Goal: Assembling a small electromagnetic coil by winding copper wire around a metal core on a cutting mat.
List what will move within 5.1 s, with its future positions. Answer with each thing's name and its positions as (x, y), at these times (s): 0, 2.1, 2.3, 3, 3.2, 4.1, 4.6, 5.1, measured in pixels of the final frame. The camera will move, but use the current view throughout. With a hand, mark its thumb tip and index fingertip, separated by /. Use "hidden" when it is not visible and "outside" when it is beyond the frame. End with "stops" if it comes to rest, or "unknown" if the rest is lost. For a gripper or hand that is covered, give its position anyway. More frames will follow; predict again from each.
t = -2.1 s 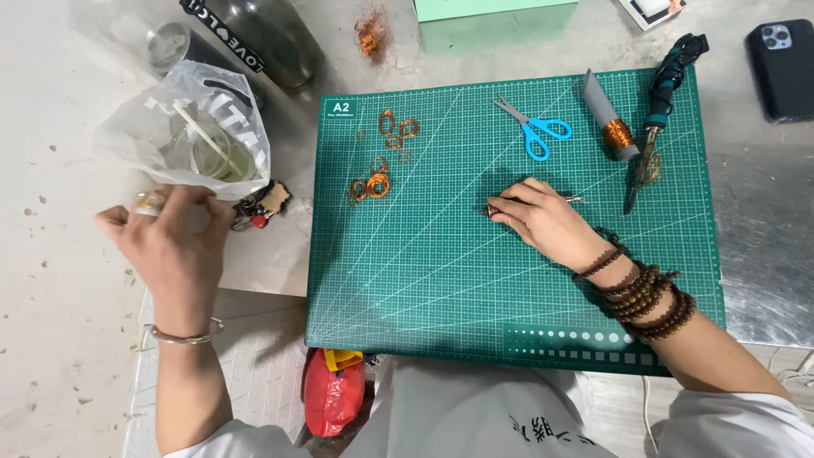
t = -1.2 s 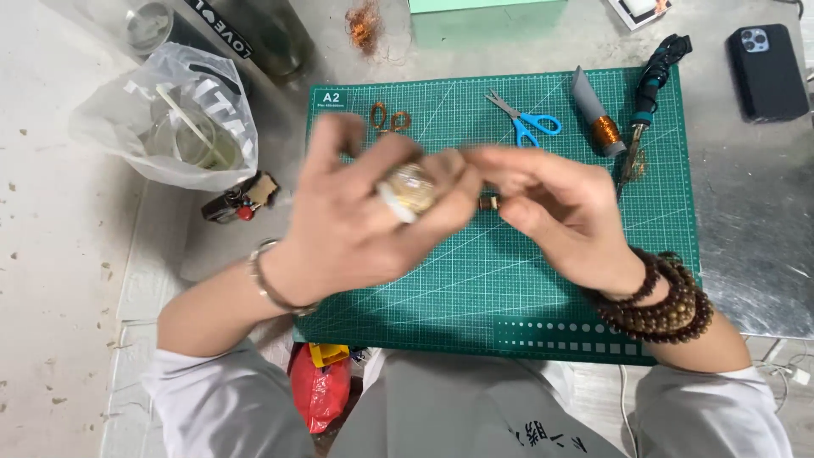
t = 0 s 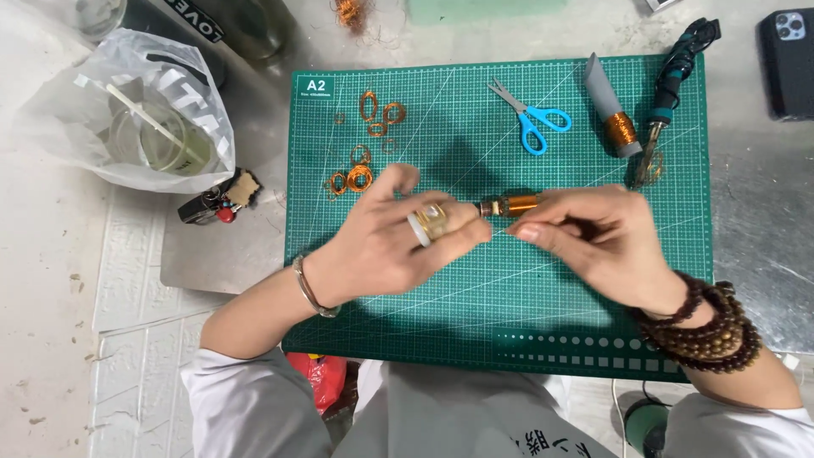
copper-wound metal core: (518, 205) (510, 205) (512, 205) hidden hidden (516, 175) (515, 191) (518, 202)
thin copper wire strand: (506, 230) hidden (585, 221) (577, 179) (570, 178) (619, 139) (646, 156) (668, 170)
left hand: (472, 222)/(488, 221) (490, 213)/(495, 203) (495, 217)/(503, 198) (569, 188)/(576, 161) (561, 182)/(566, 167) (493, 173)/(496, 152) (487, 194)/(494, 182) (490, 214)/(508, 200)

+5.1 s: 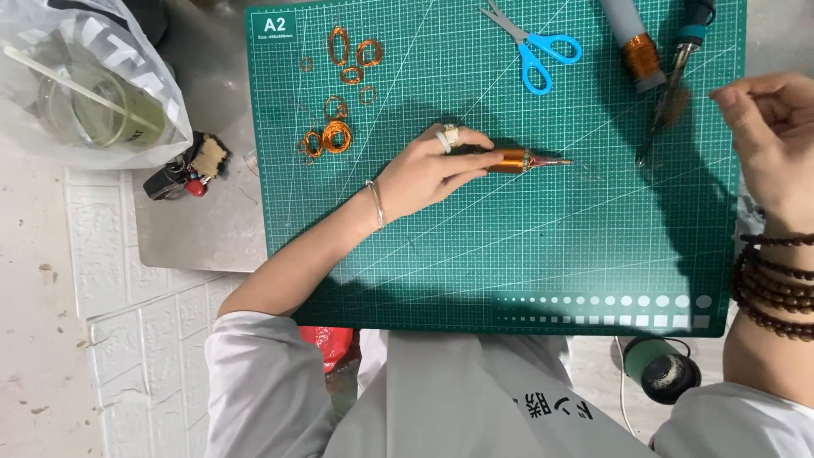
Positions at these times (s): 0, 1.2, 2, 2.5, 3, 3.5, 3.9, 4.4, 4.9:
thin copper wire strand: (687, 108) (547, 163) (520, 167) (523, 169) (538, 163) (564, 151) (572, 141) (571, 150) (562, 165)
left hand: (480, 173)/(500, 157) (494, 174)/(498, 173) (509, 178)/(509, 164) (500, 172)/(506, 165) (486, 164)/(497, 166) (489, 168)/(496, 159) (495, 176)/(497, 164) stops
right hand: (721, 91)/(719, 95) (551, 164)/(549, 161) (522, 171)/(517, 168) (527, 172)/(519, 169) (547, 164)/(543, 162) (572, 155)/(573, 144) (578, 144)/(580, 133) (578, 154)/(577, 152) (572, 169)/(566, 168)

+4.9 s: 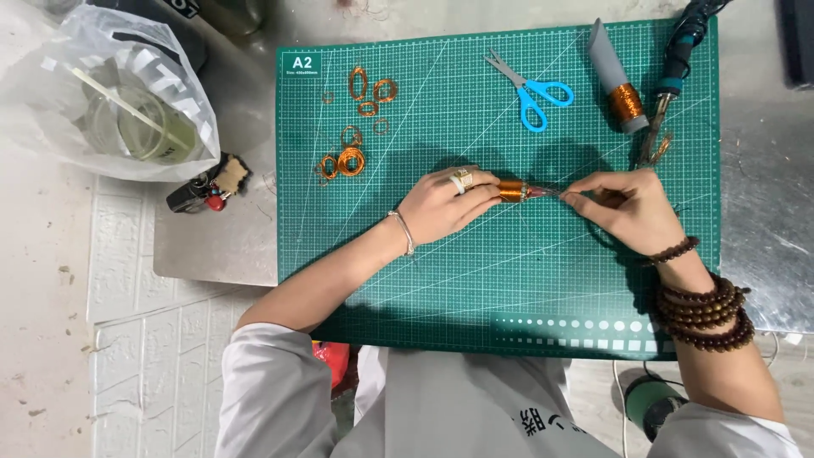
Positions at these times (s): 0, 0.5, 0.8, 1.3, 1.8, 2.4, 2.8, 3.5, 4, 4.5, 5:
thin copper wire strand: (558, 193) (554, 188) (555, 188) (549, 187) (532, 192) (553, 189) (541, 191) (533, 186) hidden hidden hidden
left hand: (496, 201)/(499, 191) (496, 201)/(498, 192) (497, 202)/(498, 192) (497, 204)/(498, 193) (498, 204)/(498, 197) (494, 205)/(491, 195) (493, 206)/(493, 197) (486, 199)/(487, 190) (474, 189)/(473, 187) (348, 157)/(345, 161) (214, 109)/(217, 109)
right hand: (568, 197)/(563, 196) (560, 197)/(557, 182) (558, 196)/(557, 184) (554, 195)/(554, 188) (540, 195)/(538, 188) (557, 192)/(554, 187) (544, 193)/(543, 189) (538, 186)/(536, 183) (545, 191)/(545, 186) (574, 177)/(547, 195) (538, 201)/(542, 190)

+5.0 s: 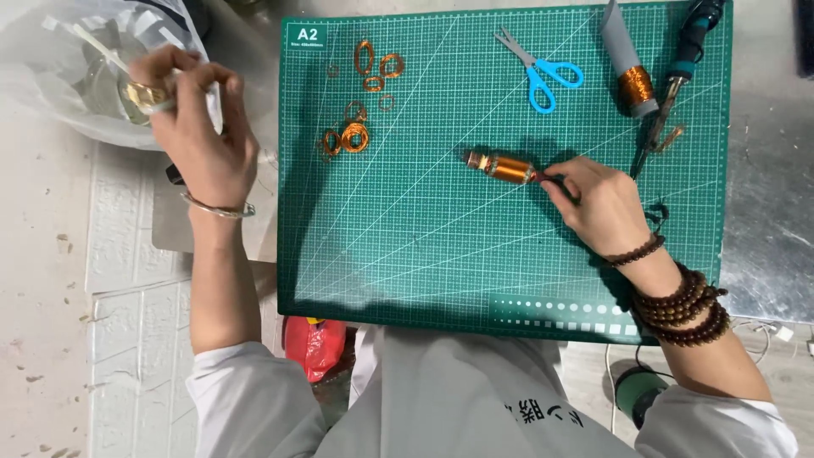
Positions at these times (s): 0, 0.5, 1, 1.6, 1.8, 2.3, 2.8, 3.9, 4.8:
copper-wound metal core: (510, 168) (511, 162) (516, 146) (519, 144) (505, 140) (493, 136) (493, 143) (507, 158) (493, 146)
thin copper wire strand: hidden hidden hidden hidden hidden (523, 153) (540, 135) (567, 127) (565, 117)
left hand: (223, 72)/(226, 73) (293, 23)/(294, 25) (423, 80)/(390, 43) (523, 155)/(509, 112) (499, 160)/(499, 126) (496, 151)/(507, 109) (498, 159)/(499, 124) (501, 176)/(518, 137) (489, 151)/(502, 125)
right hand: (545, 183)/(550, 172) (526, 183)/(518, 178) (542, 133)/(560, 146) (541, 128)/(525, 113) (539, 146)/(545, 149) (525, 148)/(556, 178) (553, 117)/(572, 155) (580, 103)/(597, 131) (577, 91)/(599, 127)

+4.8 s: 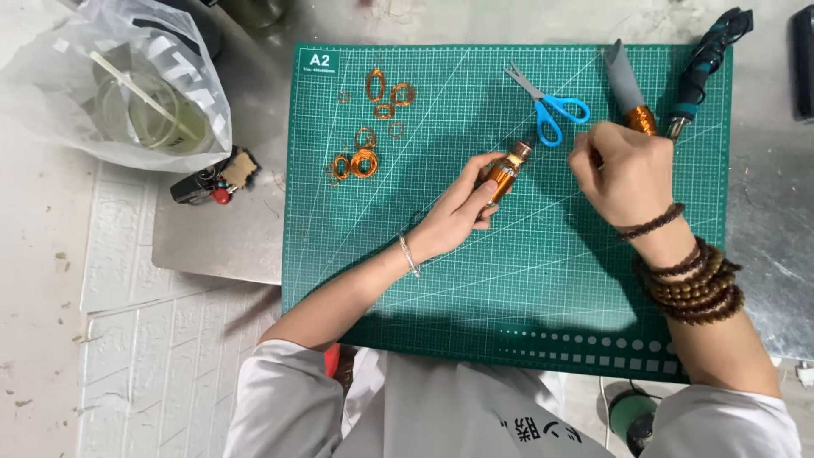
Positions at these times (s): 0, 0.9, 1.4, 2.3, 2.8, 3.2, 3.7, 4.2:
copper-wound metal core: (500, 181) (492, 170) (494, 178) (502, 189) (502, 188) (496, 177) (474, 163) (433, 133)
thin copper wire strand: (571, 156) (582, 193) (552, 184) (556, 173) (559, 172) (562, 203) (605, 164) (612, 216)
left hand: (496, 186)/(509, 160) (488, 181)/(498, 154) (491, 187)/(502, 161) (496, 193)/(511, 174) (493, 190)/(511, 172) (491, 184)/(503, 161) (469, 168)/(476, 136) (437, 147)/(434, 107)
right hand: (584, 132)/(604, 168) (590, 191)/(608, 228) (553, 181)/(578, 191) (558, 171)/(580, 191) (562, 169)/(582, 183) (587, 194)/(575, 204) (639, 176)/(618, 180) (646, 240)/(626, 243)

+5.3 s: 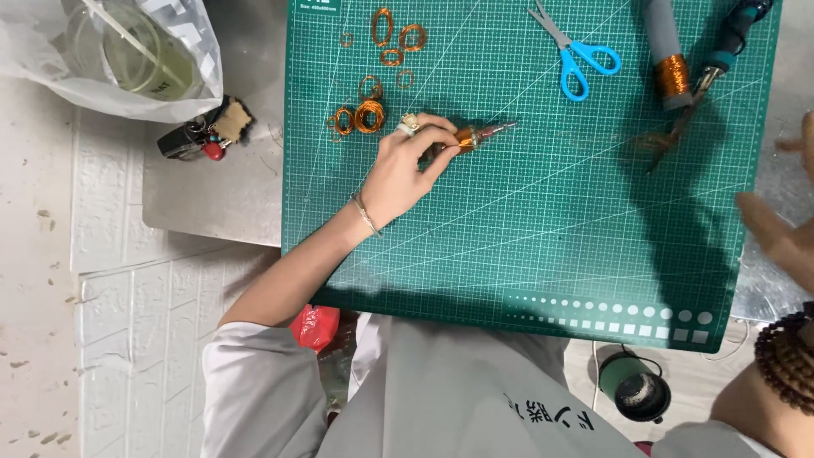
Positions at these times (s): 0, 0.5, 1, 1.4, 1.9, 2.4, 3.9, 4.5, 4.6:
copper-wound metal core: (463, 139) (456, 135) (462, 143) (464, 146) (466, 146) (465, 148) (468, 150) (494, 163) (492, 169)
thin copper wire strand: hidden hidden (496, 158) (597, 126) (683, 108) (631, 134) (702, 74) (729, 52) (714, 60)
left hand: (457, 151)/(457, 143) (452, 149)/(459, 142) (456, 153)/(459, 152) (458, 155)/(465, 153) (460, 155)/(467, 153) (460, 160)/(461, 157) (487, 157)/(478, 126) (493, 179)/(505, 155) (496, 184)/(509, 159)
right hand: (744, 193)/(792, 128) (478, 153)/(472, 145) (513, 138)/(519, 156) (628, 107)/(635, 125) (774, 101)/(778, 110) outside (762, 41)/(767, 32) (787, 13)/outside (771, 18)/outside

